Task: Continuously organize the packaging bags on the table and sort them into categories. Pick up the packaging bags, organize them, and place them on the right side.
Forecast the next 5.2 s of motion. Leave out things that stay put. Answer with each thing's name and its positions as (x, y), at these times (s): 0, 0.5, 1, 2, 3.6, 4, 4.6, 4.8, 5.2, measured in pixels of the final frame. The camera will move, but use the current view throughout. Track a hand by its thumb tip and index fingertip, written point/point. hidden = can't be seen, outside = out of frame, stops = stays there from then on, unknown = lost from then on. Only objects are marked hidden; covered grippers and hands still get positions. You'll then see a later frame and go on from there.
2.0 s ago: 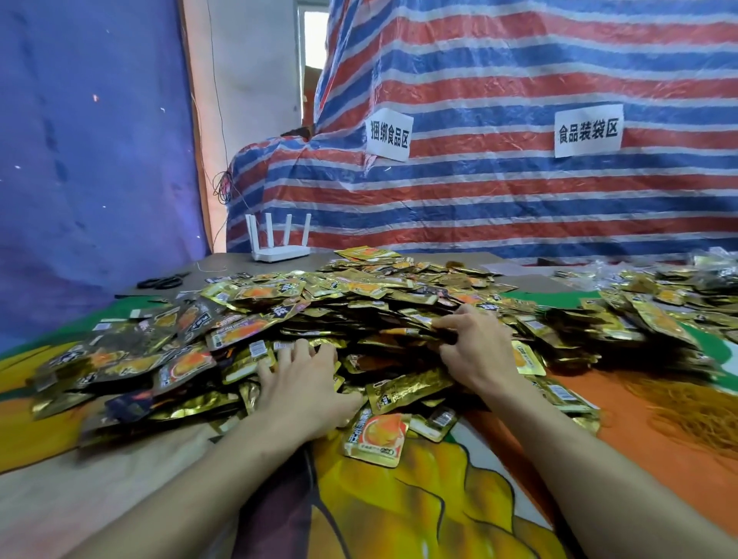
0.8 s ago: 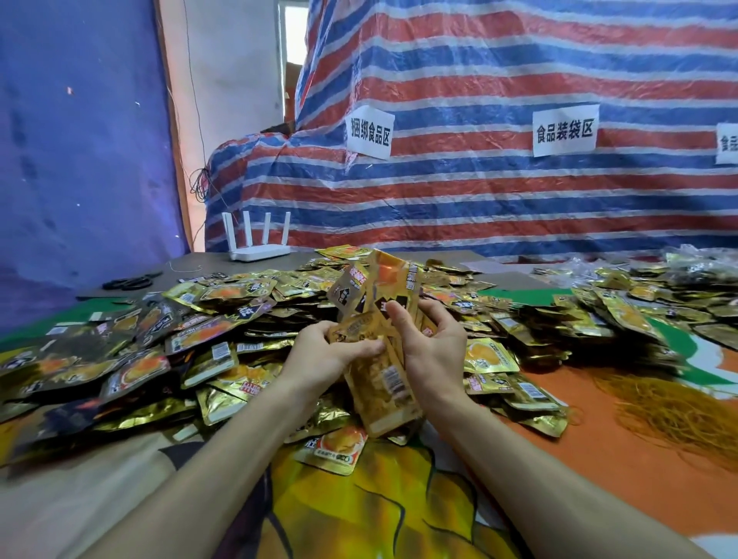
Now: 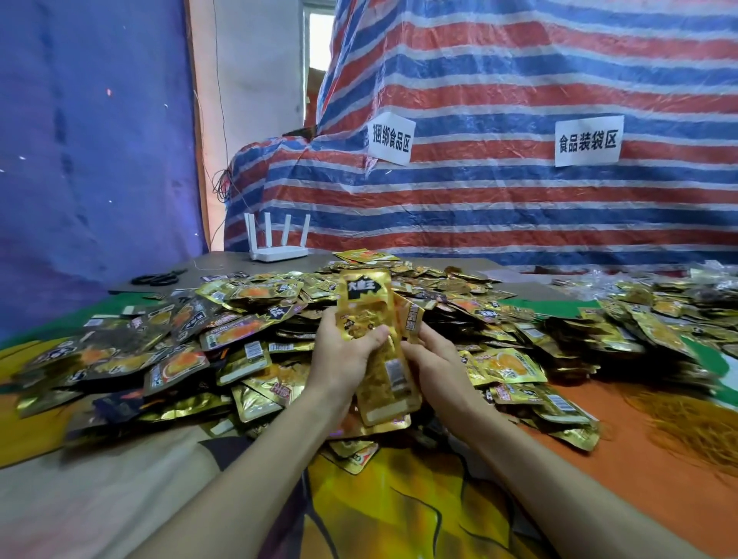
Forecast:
stack of gold snack packets: (376, 348) (375, 343) (331, 312) (408, 369) (428, 387) (421, 387) (411, 387) (412, 383) (391, 364)
thin yellow rubber band: hidden hidden hidden hidden hidden hidden hidden (552, 355) (422, 330)
left hand: (389, 325)/(367, 309) (388, 327)/(370, 302) (338, 296)/(327, 290) (422, 358)/(387, 311) (460, 405)/(447, 360) unknown
right hand: (399, 344)/(379, 329) (394, 387)/(373, 325) (390, 372)/(387, 339) (432, 300)/(404, 304) (489, 320)/(487, 336) (668, 431)/(644, 420) (614, 395)/(617, 405) (551, 358)/(545, 373) (428, 324)/(420, 335)

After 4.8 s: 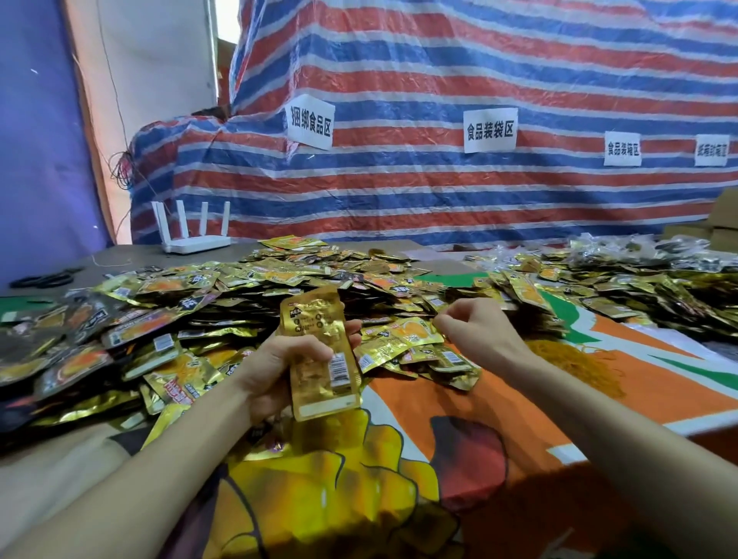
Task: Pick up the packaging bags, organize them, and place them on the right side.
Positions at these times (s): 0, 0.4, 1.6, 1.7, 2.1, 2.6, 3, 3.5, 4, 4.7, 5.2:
stack of gold snack packets: (319, 353) (300, 338) (263, 325) (258, 318) (276, 317) (286, 317) (363, 285) (469, 279) hidden hidden hidden
stack of gold and orange snack packets: hidden hidden hidden hidden hidden hidden hidden hidden hidden (235, 424) (249, 378)
thin yellow rubber band: (438, 317) (330, 306) (321, 306) (308, 307) (292, 307) hidden hidden hidden hidden hidden hidden
left hand: (331, 360)/(357, 331) (313, 341)/(330, 329) (285, 320)/(281, 315) (277, 310)/(276, 305) (295, 306)/(313, 309) (310, 310)/(323, 314) (367, 313)/(352, 312) (392, 303)/(379, 348) (295, 306)/(309, 317) (230, 436)/(189, 389) (238, 388)/(157, 349)
right hand: (437, 319)/(434, 333) (335, 301)/(328, 311) (313, 326)/(315, 296) (295, 334)/(300, 302) (277, 344)/(291, 296) (280, 358)/(312, 308) (355, 314)/(383, 280) (464, 280)/(476, 281) (361, 305)/(360, 292) (224, 401)/(264, 380) (246, 362)/(252, 361)

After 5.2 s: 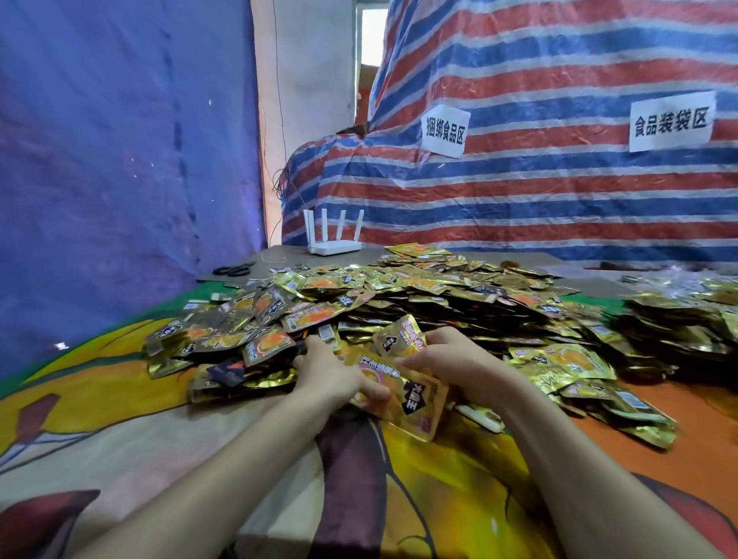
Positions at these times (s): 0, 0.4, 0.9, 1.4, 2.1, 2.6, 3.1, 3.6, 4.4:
stack of gold and orange snack packets: (398, 380) (392, 369) (406, 336) (418, 317) (419, 308) (410, 323) (404, 337) (410, 341) (516, 319)
left hand: (390, 389)/(322, 340) (388, 387)/(371, 346) (381, 390)/(366, 335) (350, 320)/(362, 306) (377, 290)/(378, 295) (404, 322)/(392, 299) (415, 344)/(401, 315) (437, 352)/(422, 324) (549, 342)/(539, 295)
right hand: (397, 364)/(401, 365) (389, 383)/(391, 351) (407, 345)/(409, 329) (418, 327)/(430, 312) (423, 299)/(417, 302) (414, 320)/(411, 299) (413, 339)/(396, 314) (431, 295)/(390, 317) outside/(735, 411)

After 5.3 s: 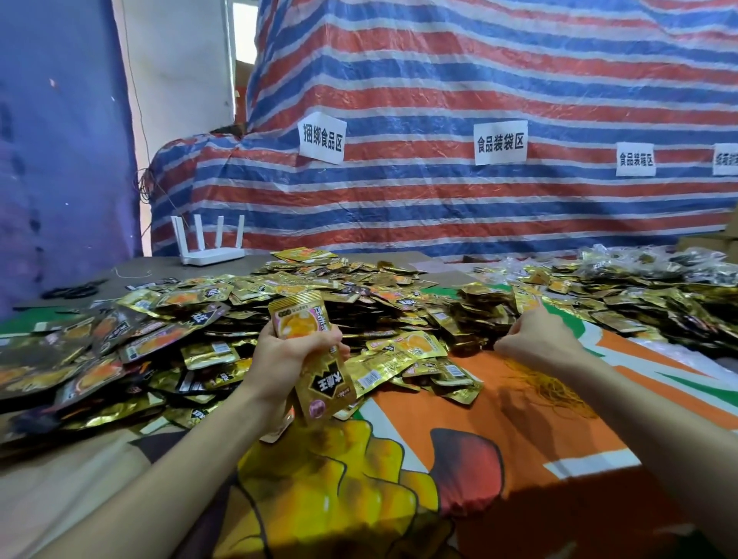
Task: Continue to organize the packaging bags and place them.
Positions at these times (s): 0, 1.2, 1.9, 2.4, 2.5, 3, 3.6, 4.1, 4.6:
stack of gold and orange snack packets: (312, 357) (240, 366) (254, 371) (217, 327) (222, 334) (242, 335) (242, 337) (288, 331) (448, 276)
thin yellow rubber band: (507, 360) (281, 329) (294, 322) (251, 329) hidden hidden hidden hidden hidden
left hand: (338, 335)/(334, 337) (263, 337)/(274, 336) (277, 352)/(292, 344) (237, 305)/(237, 307) (236, 307)/(249, 309) (244, 303)/(272, 300) (231, 302)/(265, 300) (310, 304)/(328, 320) (393, 325)/(389, 332)
right hand: (506, 351)/(509, 353) (309, 324)/(305, 327) (288, 332)/(285, 296) (238, 377)/(244, 326) (230, 383)/(242, 329) (232, 376)/(251, 322) (262, 367)/(268, 320) (292, 379)/(311, 313) (439, 295)/(459, 293)

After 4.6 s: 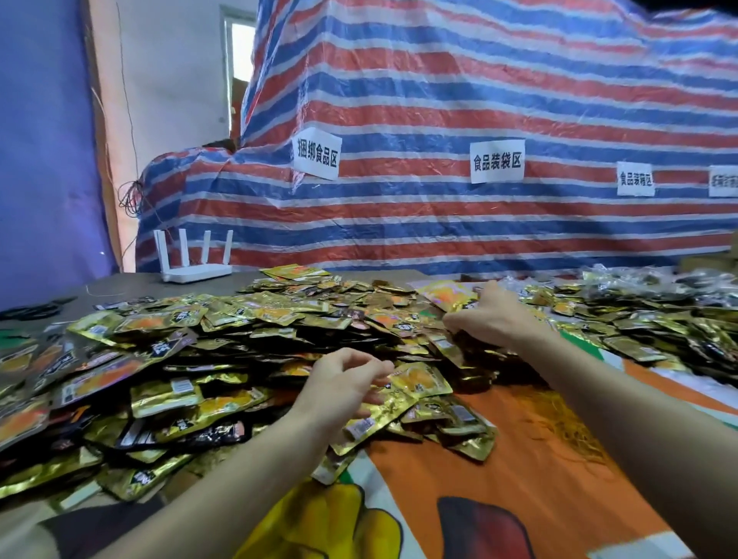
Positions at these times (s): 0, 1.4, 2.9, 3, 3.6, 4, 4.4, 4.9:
stack of gold and orange snack packets: (452, 300) (488, 319) stops
stack of gold foil snack packets: hidden (367, 396) (245, 364) (242, 369) (277, 355) (284, 361) (281, 375) (268, 385)
left hand: (390, 361)/(385, 368) (341, 434)/(339, 386) (185, 313)/(200, 343) (186, 313)/(208, 340) (247, 341)/(256, 335) (274, 351)/(287, 339) (311, 395)/(290, 355) (299, 402)/(304, 360)
right hand: (444, 322)/(467, 320) (390, 411)/(389, 384) (257, 377)/(256, 387) (252, 382)/(245, 386) (282, 362)/(280, 342) (300, 371)/(280, 340) (306, 374)/(283, 360) (301, 333)/(254, 356)

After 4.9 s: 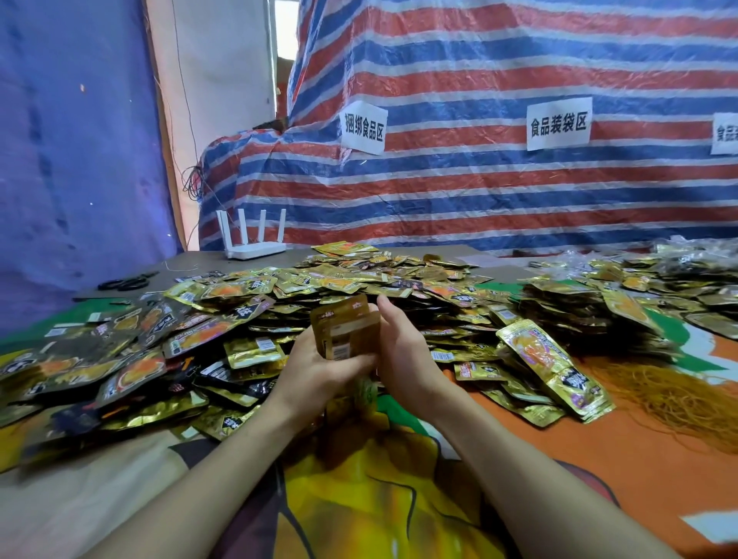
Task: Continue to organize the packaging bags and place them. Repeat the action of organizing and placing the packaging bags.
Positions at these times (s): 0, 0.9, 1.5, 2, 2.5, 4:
stack of gold foil snack packets: (347, 343) (323, 365) (315, 358) (352, 372) (344, 372) (295, 347)
single gold snack packet: hidden (375, 386) (389, 345) (363, 366) (354, 366) (295, 347)
left hand: (377, 359)/(378, 321) (348, 343)/(348, 322) (338, 311)/(346, 332) (383, 374)/(372, 340) (379, 369)/(379, 350) (310, 327)/(338, 315)
right hand: (375, 296)/(332, 317) (390, 381)/(390, 360) (395, 298)/(386, 304) (383, 333)/(371, 312) (618, 393)/(624, 377) (399, 319)/(396, 321)

